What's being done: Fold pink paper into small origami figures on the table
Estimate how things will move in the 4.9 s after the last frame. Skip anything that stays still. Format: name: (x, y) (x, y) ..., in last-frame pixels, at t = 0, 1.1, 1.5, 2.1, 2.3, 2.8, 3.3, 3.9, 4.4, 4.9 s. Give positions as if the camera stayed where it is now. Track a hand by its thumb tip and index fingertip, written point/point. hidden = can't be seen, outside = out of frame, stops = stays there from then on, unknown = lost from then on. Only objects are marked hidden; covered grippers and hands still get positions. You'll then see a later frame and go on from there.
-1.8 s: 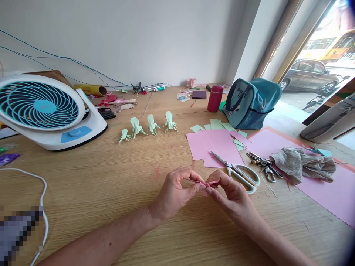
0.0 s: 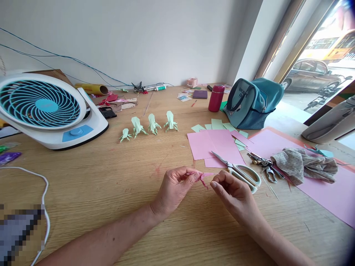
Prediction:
pink origami figure: (201, 177) (203, 187) (201, 189) (201, 189) (202, 189) (203, 186) (203, 187) (203, 186) (202, 190) (203, 193)
left hand: (201, 175)/(204, 179) (211, 183)/(209, 186) (207, 182)/(204, 188) (208, 182)/(204, 187) (208, 182)/(203, 187) (210, 185)/(209, 187) (211, 186)/(207, 188) (206, 184)/(207, 186) (210, 190)/(210, 194) (210, 193)/(211, 196)
right hand: (211, 182)/(213, 189) (206, 185)/(208, 187) (208, 186)/(205, 188) (209, 187)/(206, 188) (209, 186)/(206, 188) (213, 185)/(208, 188) (212, 187)/(209, 191) (210, 185)/(210, 190) (210, 189)/(213, 197) (211, 192)/(216, 201)

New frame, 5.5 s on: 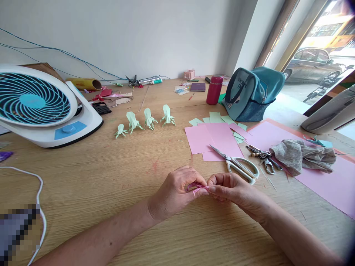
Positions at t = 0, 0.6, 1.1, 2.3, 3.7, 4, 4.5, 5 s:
pink origami figure: (200, 188) (198, 181) (198, 181) (200, 185) (199, 187) stops
left hand: (209, 192)/(207, 191) (209, 183)/(207, 183) (209, 182)/(205, 183) (208, 185)/(207, 187) (208, 188)/(208, 190) (207, 186)/(206, 189) (207, 188)/(206, 191) (207, 187)/(210, 187)
right hand: (207, 191)/(210, 194) (212, 185)/(209, 186) (214, 184)/(209, 183) (207, 183)/(210, 189) (204, 185)/(209, 193) stops

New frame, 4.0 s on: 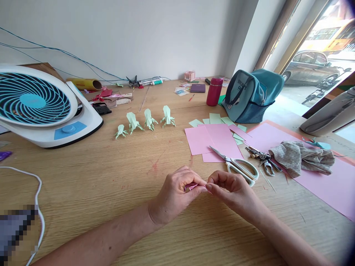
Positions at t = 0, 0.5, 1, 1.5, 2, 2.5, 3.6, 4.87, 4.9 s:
pink origami figure: (197, 187) (197, 188) (197, 188) (199, 188) (201, 190) stops
right hand: (206, 184)/(209, 191) (207, 186)/(210, 193) (206, 187)/(210, 193) (207, 186)/(211, 193) (208, 187)/(210, 195) (206, 188)/(209, 194) (206, 189)/(208, 197) (206, 187)/(207, 181) (206, 187)/(206, 182)

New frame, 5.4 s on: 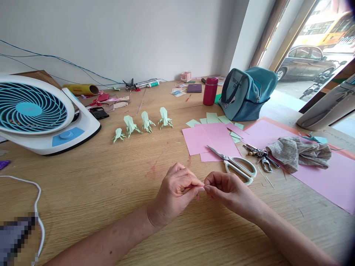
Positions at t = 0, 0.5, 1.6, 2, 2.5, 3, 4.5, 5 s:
pink origami figure: (200, 190) (201, 189) (198, 188) (197, 187) (197, 188) (199, 187) (207, 187) (197, 184)
left hand: (205, 187)/(205, 191) (205, 186)/(204, 192) (202, 185)/(200, 191) (202, 185)/(199, 191) (199, 185)/(198, 192) (202, 186)/(199, 193) (206, 188)/(207, 191) (192, 167)/(200, 174)
right hand: (202, 187)/(205, 193) (203, 185)/(207, 193) (204, 185)/(206, 190) (204, 184)/(206, 191) (203, 186)/(205, 190) (205, 186)/(207, 192) (200, 187)/(201, 189) (198, 184)/(199, 187)

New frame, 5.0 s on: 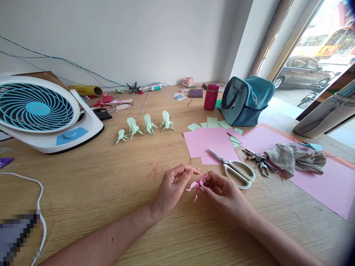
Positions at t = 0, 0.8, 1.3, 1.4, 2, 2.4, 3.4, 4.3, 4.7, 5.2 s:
pink origami figure: (197, 185) (189, 189) (189, 189) (189, 189) (190, 183) (191, 180) (199, 180) (196, 180) stops
left hand: (194, 169)/(201, 176) (197, 174)/(190, 176) (184, 173)/(185, 175) (186, 179)/(187, 179) (191, 178)/(191, 179) (192, 175)/(192, 175) (205, 184)/(199, 185) (201, 187)/(194, 183) (201, 184)/(196, 181) (204, 184)/(197, 182)
right hand: (199, 186)/(200, 188) (208, 180)/(204, 184) (203, 189)/(200, 192) (203, 188)/(201, 191) (209, 179)/(207, 183) (203, 183)/(201, 189) (201, 188)/(203, 193) (199, 187)/(201, 187) (201, 188)/(201, 190) (202, 187)/(202, 190)

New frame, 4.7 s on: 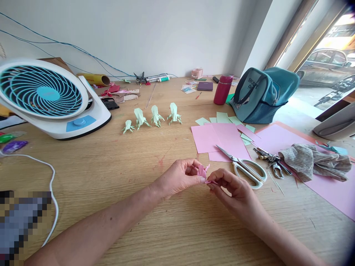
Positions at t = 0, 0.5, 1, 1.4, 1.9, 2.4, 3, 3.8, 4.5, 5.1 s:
pink origami figure: (203, 174) (204, 174) (203, 173) (203, 175) (202, 174) (203, 176) (203, 174) (207, 173) (192, 168) (191, 166)
left hand: (210, 181)/(204, 177) (213, 180)/(206, 177) (205, 159)/(210, 172) (211, 184)/(205, 180) (208, 180)/(203, 179) (210, 183)/(205, 180) (213, 182)/(206, 176) (212, 178)/(208, 177) (193, 163)/(194, 171) (185, 159)/(185, 163)
right hand: (209, 184)/(209, 186) (211, 183)/(210, 186) (211, 182)/(209, 182) (211, 182)/(208, 182) (209, 183)/(210, 185) (209, 182)/(211, 185) (210, 184)/(211, 184) (214, 177)/(215, 182) (216, 173)/(214, 169) (219, 172)/(216, 170)

